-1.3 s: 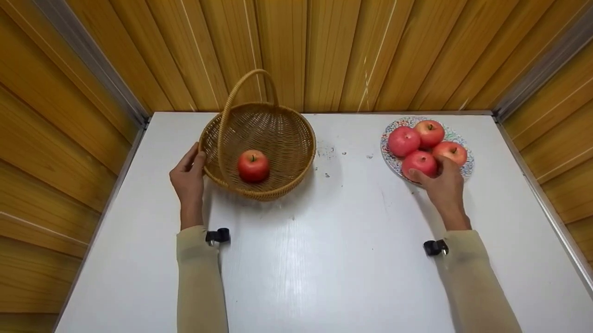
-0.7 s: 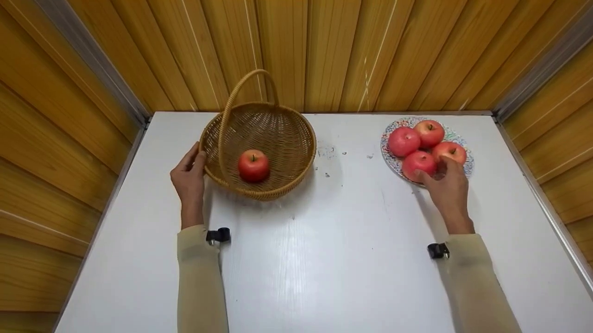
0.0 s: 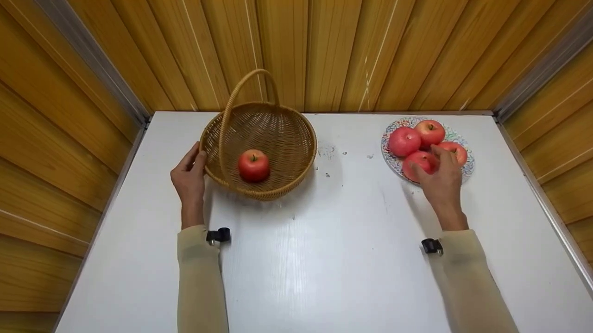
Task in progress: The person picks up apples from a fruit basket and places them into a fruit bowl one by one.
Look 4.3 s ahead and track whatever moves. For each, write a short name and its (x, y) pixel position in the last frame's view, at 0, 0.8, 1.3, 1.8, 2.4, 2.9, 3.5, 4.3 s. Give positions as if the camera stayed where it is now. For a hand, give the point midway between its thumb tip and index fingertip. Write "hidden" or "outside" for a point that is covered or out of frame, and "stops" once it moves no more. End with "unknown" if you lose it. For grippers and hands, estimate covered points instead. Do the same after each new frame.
right hand: (427, 158) (372, 154) (345, 152) (329, 153) (304, 151) (285, 156) (276, 158) (262, 160)

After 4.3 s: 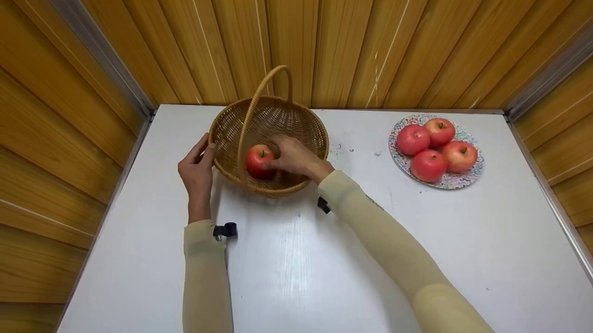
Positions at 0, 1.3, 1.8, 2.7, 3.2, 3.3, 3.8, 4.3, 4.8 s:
red apple: (260, 161) (263, 157) (268, 150) (310, 147) (369, 143) (380, 146) (428, 158) (459, 169) (463, 173)
right hand: (269, 156) (266, 157) (271, 151) (317, 149) (377, 146) (388, 148) (439, 158) (470, 168) (474, 172)

